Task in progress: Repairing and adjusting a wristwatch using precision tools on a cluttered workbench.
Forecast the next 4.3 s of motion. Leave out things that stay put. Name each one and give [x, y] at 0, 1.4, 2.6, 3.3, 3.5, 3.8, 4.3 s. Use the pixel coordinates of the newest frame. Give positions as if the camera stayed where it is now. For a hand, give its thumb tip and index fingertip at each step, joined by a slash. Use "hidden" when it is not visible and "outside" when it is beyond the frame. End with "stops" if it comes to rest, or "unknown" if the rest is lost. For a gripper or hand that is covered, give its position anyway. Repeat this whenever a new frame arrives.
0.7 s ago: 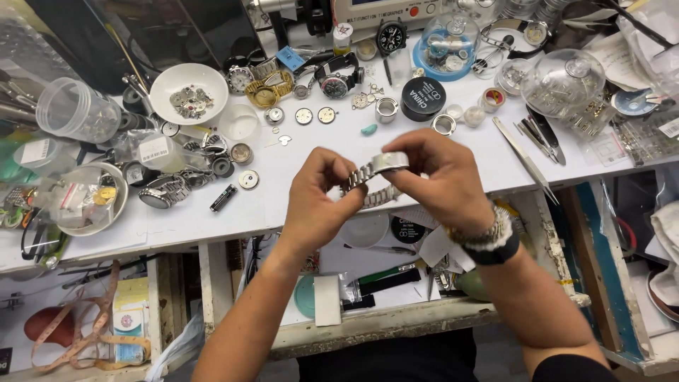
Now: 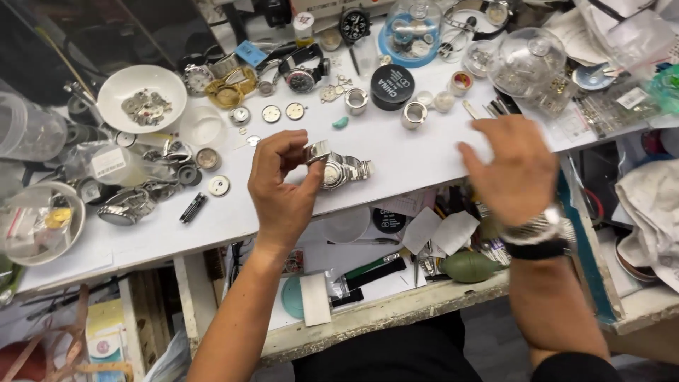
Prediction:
silver metal-bracelet wristwatch: [337, 169] [362, 158] [361, 158] [359, 161] [359, 160] [365, 185] [376, 178]
long steel tweezers: [473, 112] [430, 125] [423, 121] [370, 135] [368, 128] [393, 128] [435, 132]
left hand: [320, 159]/[303, 138] [361, 145]/[354, 143] [357, 147]/[354, 147] [347, 147]/[353, 142] [343, 145]/[347, 138] [332, 142]/[338, 121] [322, 136]/[326, 127]
right hand: [458, 141]/[473, 125] [401, 128]/[399, 125] [392, 120]/[394, 120] [362, 149]/[364, 139] [368, 146]/[364, 135] [399, 144]/[392, 123] [434, 152]/[432, 129]

